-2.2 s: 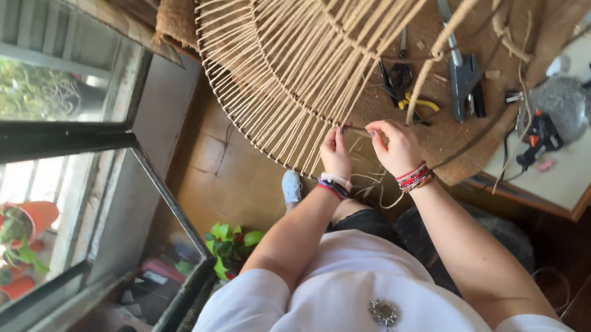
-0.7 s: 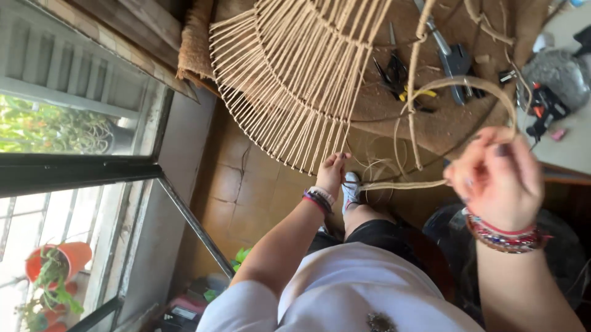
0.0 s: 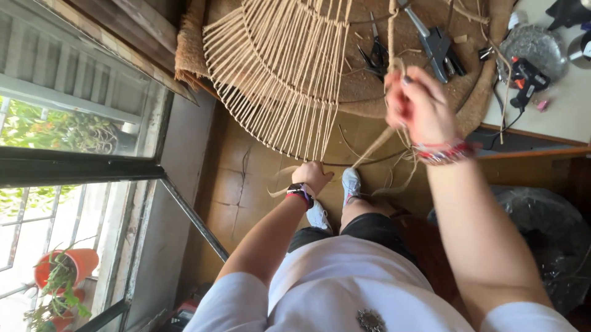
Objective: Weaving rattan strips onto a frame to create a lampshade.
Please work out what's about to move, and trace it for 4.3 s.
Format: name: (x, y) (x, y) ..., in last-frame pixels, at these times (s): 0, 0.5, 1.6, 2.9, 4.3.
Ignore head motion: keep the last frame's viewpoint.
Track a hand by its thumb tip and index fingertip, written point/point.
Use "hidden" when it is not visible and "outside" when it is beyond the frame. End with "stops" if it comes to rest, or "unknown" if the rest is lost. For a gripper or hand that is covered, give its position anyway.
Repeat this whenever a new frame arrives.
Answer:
long tan rattan weaving strand: (374, 148) (357, 149) (362, 142) (380, 155) (360, 142)
left hand: (334, 177)/(322, 175) (346, 179)/(332, 180) (340, 176)/(333, 183) (337, 179)/(330, 182) (345, 175)/(338, 190)
right hand: (388, 93)/(384, 89) (370, 98)/(360, 109) (373, 84)/(363, 89) (392, 101)/(378, 104) (355, 167)/(352, 173)

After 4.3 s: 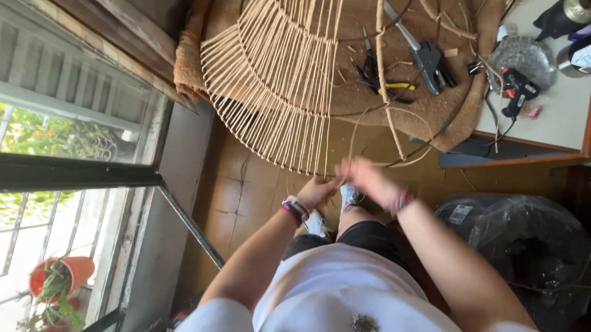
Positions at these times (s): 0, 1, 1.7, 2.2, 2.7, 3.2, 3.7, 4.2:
long tan rattan weaving strand: (353, 148) (342, 155) (351, 166) (343, 166) (329, 173) (325, 175) (322, 178) (326, 176)
left hand: (339, 180)/(332, 195) (335, 175)/(330, 191) (331, 181)/(324, 185) (324, 181)/(320, 184) (324, 178)/(331, 178) (325, 175)/(326, 178) (320, 179)/(327, 186) (333, 153)/(339, 154)
right hand: (348, 172)/(345, 178) (347, 197)/(344, 202) (362, 132)/(348, 128) (356, 184)/(345, 182) (340, 174)/(334, 170) (332, 179)/(334, 179) (333, 180)/(337, 180) (330, 167)/(328, 169)

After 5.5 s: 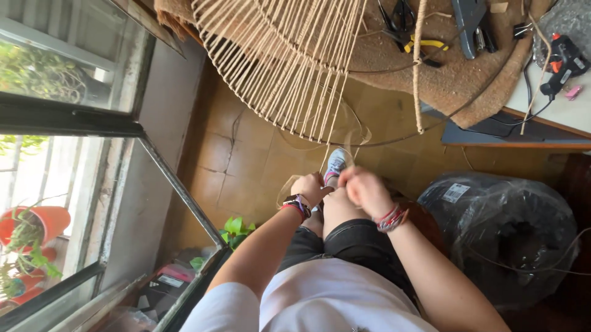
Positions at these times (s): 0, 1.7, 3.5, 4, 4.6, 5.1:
long tan rattan weaving strand: (325, 159) (357, 136) (352, 138) (323, 153) (326, 149) (329, 155)
left hand: (334, 188)/(324, 188) (329, 183)/(318, 188) (326, 183)/(316, 186) (325, 177)/(333, 177) (317, 170)/(324, 171) (318, 168)/(321, 163)
right hand: (354, 178)/(339, 182) (360, 163)/(345, 160) (360, 173)/(344, 169) (350, 185)/(344, 183) (357, 153)/(359, 144) (339, 179)/(329, 180)

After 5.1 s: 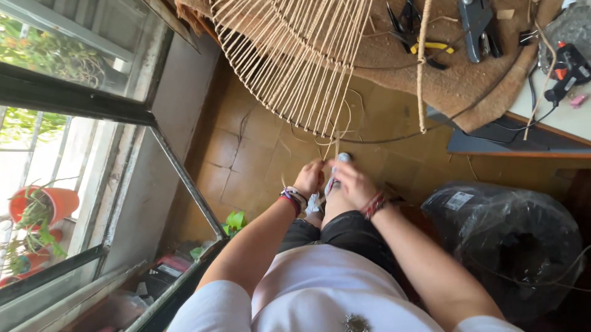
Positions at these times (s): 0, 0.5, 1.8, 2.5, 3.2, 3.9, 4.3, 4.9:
long tan rattan weaving strand: (332, 150) (332, 165) (325, 153) (320, 131) (357, 68) (367, 66) (377, 142) (337, 148)
left hand: (322, 162)/(325, 158) (330, 163)/(333, 176) (328, 172)/(320, 175) (322, 116)/(321, 123) (356, 75)/(347, 80) (358, 51)/(359, 62) (334, 146)/(330, 154) (339, 148)/(333, 142)
right hand: (340, 174)/(331, 174) (338, 202)/(334, 211) (355, 165)/(343, 159) (322, 132)/(321, 134) (375, 48)/(368, 57) (398, 62)/(377, 74) (427, 76)/(401, 80) (364, 140)/(357, 143)

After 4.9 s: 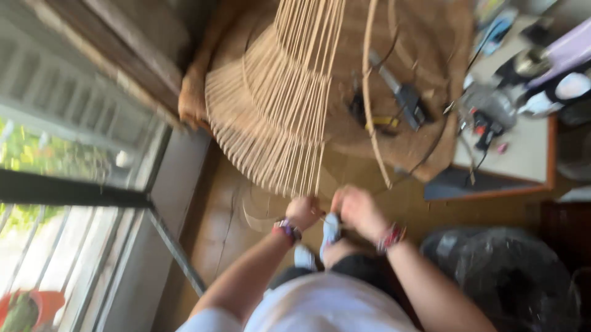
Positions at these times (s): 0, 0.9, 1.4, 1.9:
long tan rattan weaving strand: (321, 212) (344, 211) (342, 214) (338, 213)
right hand: (342, 202)/(336, 205) (352, 181)/(344, 181) (352, 184)/(342, 187) (349, 196)/(333, 194)

